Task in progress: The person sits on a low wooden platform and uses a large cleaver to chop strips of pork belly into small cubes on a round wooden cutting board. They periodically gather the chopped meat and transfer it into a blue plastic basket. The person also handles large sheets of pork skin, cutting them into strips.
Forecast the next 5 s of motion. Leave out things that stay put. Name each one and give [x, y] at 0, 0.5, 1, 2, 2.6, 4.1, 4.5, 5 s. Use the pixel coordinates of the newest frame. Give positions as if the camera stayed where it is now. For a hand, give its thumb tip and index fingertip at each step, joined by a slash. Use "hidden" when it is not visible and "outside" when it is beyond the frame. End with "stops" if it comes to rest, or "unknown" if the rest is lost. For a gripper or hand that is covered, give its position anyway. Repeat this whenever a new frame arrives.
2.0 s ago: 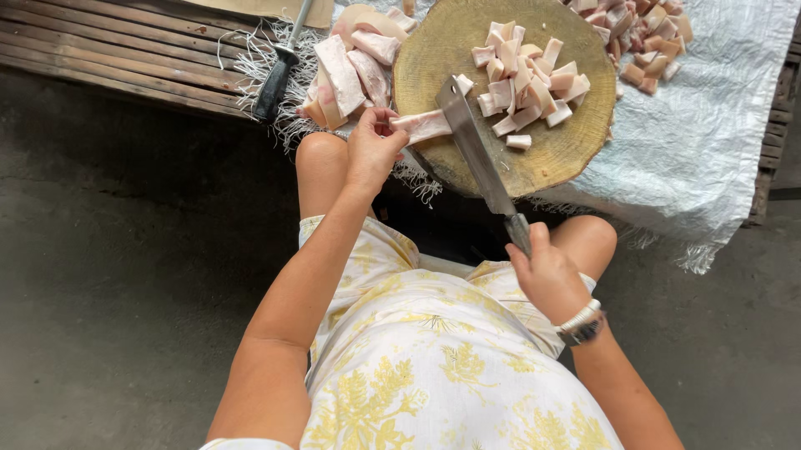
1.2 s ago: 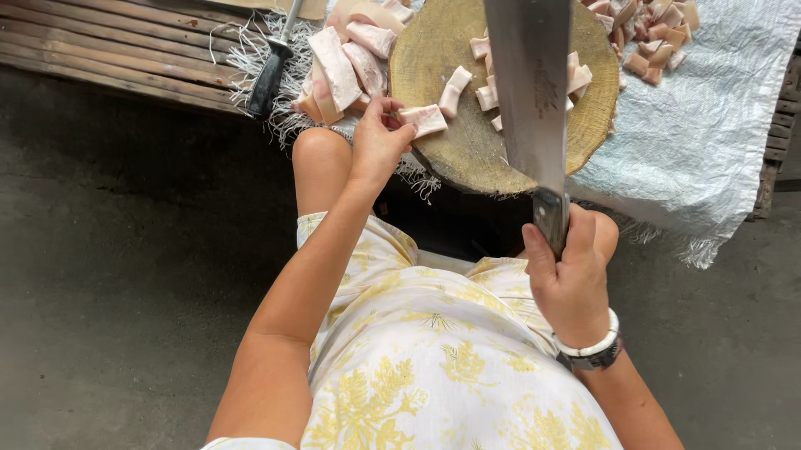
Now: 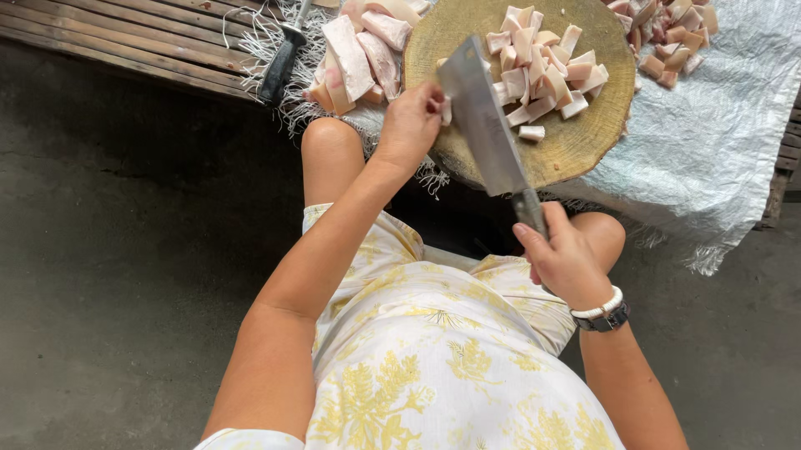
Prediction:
large steel cleaver: [488, 131] [466, 130] [519, 123] [549, 109] [522, 109] [575, 99] [475, 129] [527, 92]
wide white pork strip: [348, 56] [346, 48] [407, 72] [436, 117] [432, 116] [439, 109] [437, 111] [467, 97]
left hand: [439, 109]/[441, 98] [363, 82]/[330, 66] [404, 72]/[396, 65] [417, 117]/[414, 101] [420, 114]/[410, 95] [410, 104]/[404, 77] [427, 114]/[419, 90] [452, 91]/[456, 77]
right hand: [518, 227]/[528, 227] [500, 232]/[508, 218] [533, 217]/[544, 209] [534, 233]/[552, 226] [519, 228]/[544, 208] [533, 218]/[554, 210] [508, 229]/[523, 221] [546, 207]/[557, 196]

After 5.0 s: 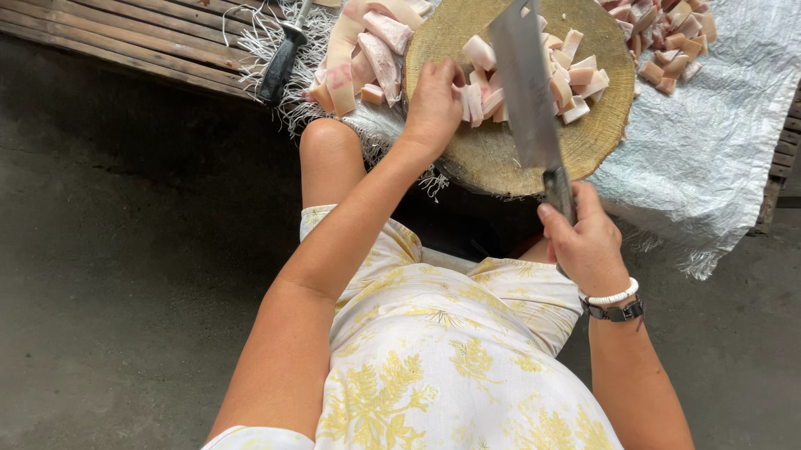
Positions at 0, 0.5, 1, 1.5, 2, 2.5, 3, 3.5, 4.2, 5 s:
large steel cleaver: [529, 100] [514, 134] [509, 129] [512, 117] [549, 105] [526, 129] [524, 131] [510, 117] [489, 136] [529, 104]
long thin pork strip: [340, 58] [340, 58] [345, 38] [389, 43] [423, 130] [415, 126] [415, 136] [415, 130] [429, 124] [441, 129]
left hand: [453, 96]/[458, 82] [429, 82]/[430, 48] [351, 62]/[330, 55] outside/[393, 23] [391, 137]/[397, 144] [390, 135]/[390, 146] [398, 144]/[400, 153] [403, 137]/[408, 143] [420, 126]/[416, 124] [433, 134]/[422, 114]
right hand: [546, 215]/[558, 203] [529, 240]/[530, 235] [533, 221]/[544, 212] [531, 209]/[539, 204] [548, 223]/[556, 211] [539, 237]/[545, 233] [539, 241]/[544, 236] [525, 234]/[536, 230] [516, 232]/[536, 225] [534, 214]/[545, 209]

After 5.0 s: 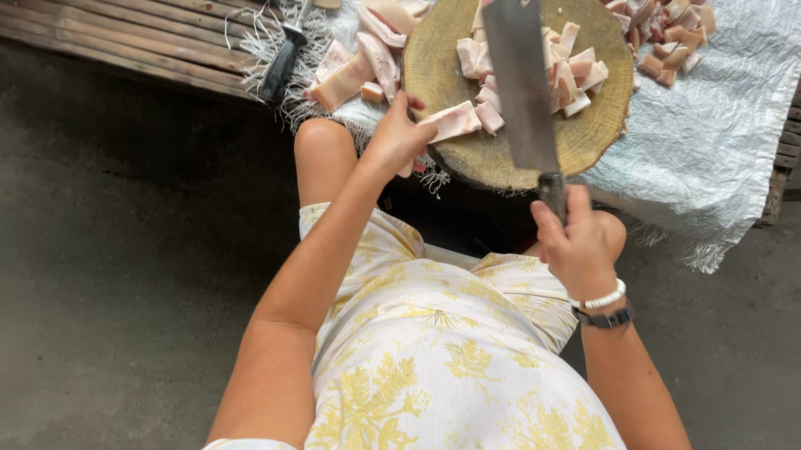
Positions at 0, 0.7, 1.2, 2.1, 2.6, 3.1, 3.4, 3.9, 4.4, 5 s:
large steel cleaver: [526, 98] [541, 107] [570, 111] [498, 169] [564, 117] [522, 118] [494, 146] [559, 119] [583, 108] [514, 116]
long thin pork strip: [441, 125] [438, 124] [428, 128] [415, 139] [438, 130] [433, 132] [427, 138] [451, 134] [451, 128] [460, 102]
left hand: [433, 131]/[422, 112] [417, 135]/[418, 118] [398, 138]/[401, 124] [394, 150]/[398, 135] [412, 138]/[412, 122] [422, 137]/[413, 118] [415, 147]/[406, 121] [440, 141]/[425, 128] [428, 128]/[422, 121] [445, 109]/[448, 101]
right hand: [533, 206]/[545, 202] [548, 226]/[558, 222] [541, 226]/[560, 222] [518, 260]/[532, 254] [529, 231]/[553, 225] [521, 233]/[544, 218] [523, 239]/[536, 230] [536, 238]/[561, 231] [539, 226]/[561, 226] [544, 207]/[564, 192]

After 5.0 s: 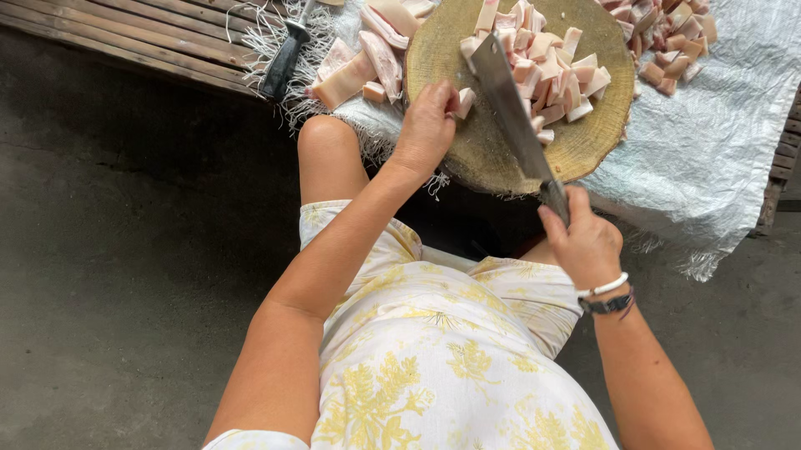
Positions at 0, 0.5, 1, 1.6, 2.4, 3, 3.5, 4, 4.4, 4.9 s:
large steel cleaver: [516, 119] [472, 127] [588, 24] [502, 126] [506, 125] [542, 144] [545, 148] [545, 144] [549, 123] [507, 154]
long thick pork strip with skin: [343, 81] [349, 75] [353, 69] [426, 4] [438, 116] [427, 101] [460, 86] [465, 99] [443, 117] [425, 130]
heap of chopped pork cubes: [541, 65] [541, 65] [606, 25] [604, 44] stops
left hand: [447, 109]/[451, 101] [348, 90]/[327, 71] [347, 87]/[335, 74] [410, 42]/[409, 31] [425, 149]/[420, 121] [379, 105]/[378, 92] [472, 78]/[486, 74] [432, 145]/[410, 94] [394, 154]/[396, 115] [380, 162]/[386, 127]
right hand: [543, 210]/[563, 196] [522, 214]/[538, 194] [590, 98]/[613, 93] [519, 236]/[523, 224] [518, 237]/[524, 236] [531, 240]/[533, 245] [534, 240]/[536, 247] [530, 240]/[534, 247] [547, 238]/[558, 230] [524, 251]/[544, 243]

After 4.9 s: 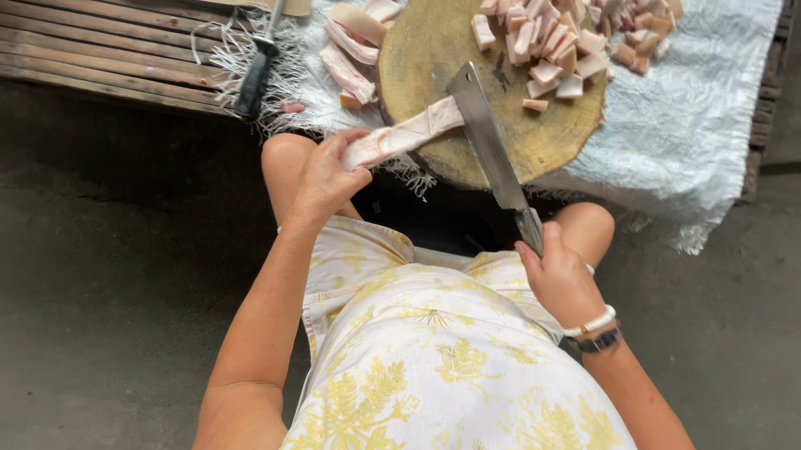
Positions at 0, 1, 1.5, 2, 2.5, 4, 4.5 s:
large steel cleaver: [491, 148] [532, 109] [524, 111] [531, 107] [548, 99] [469, 144] [557, 99]
long thick pork strip with skin: [405, 134] [406, 132] [405, 131] [419, 131] [432, 121] stops
left hand: [365, 170]/[367, 133] [375, 166]/[377, 129] [383, 161]/[385, 123] [406, 154]/[402, 118] [427, 139]/[422, 103] [424, 136]/[407, 109] [417, 131]/[401, 105]
right hand: [518, 243]/[537, 232] [533, 235]/[550, 224] [528, 235]/[546, 228] [532, 232]/[551, 222] [552, 216]/[566, 217] [503, 238]/[525, 229] [524, 221]/[546, 210]

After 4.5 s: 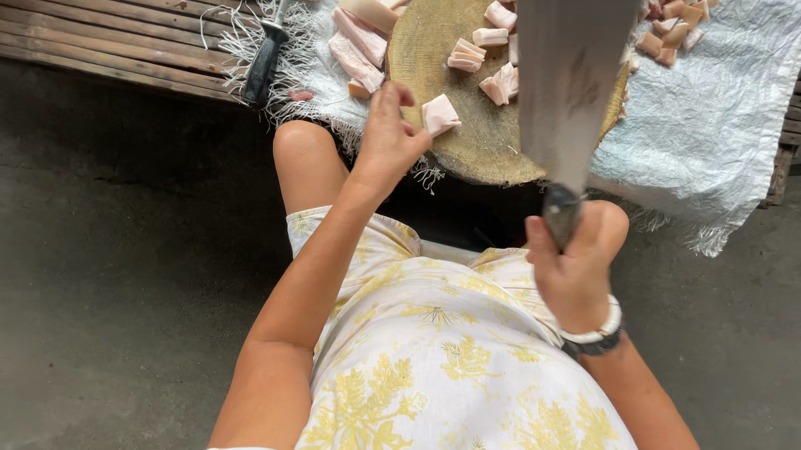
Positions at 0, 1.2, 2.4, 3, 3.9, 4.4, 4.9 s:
large steel cleaver: [569, 100] [449, 123] [502, 113] [478, 119] [513, 105] [491, 122] [472, 124]
short pink pork strip: [355, 63] [360, 61] [427, 105] [422, 106] [418, 115] [437, 92] hidden
left hand: [425, 127]/[408, 100] [373, 60]/[353, 64] [411, 127]/[409, 112] [419, 125]/[408, 106] [402, 123]/[389, 101] [431, 103]/[428, 96] [353, 28]/[351, 4]
right hand: [529, 225]/[552, 214] [494, 224]/[507, 218] [525, 234]/[539, 232] [512, 233]/[531, 224] [504, 224]/[525, 214] [522, 223]/[529, 224] [508, 234]/[515, 231]

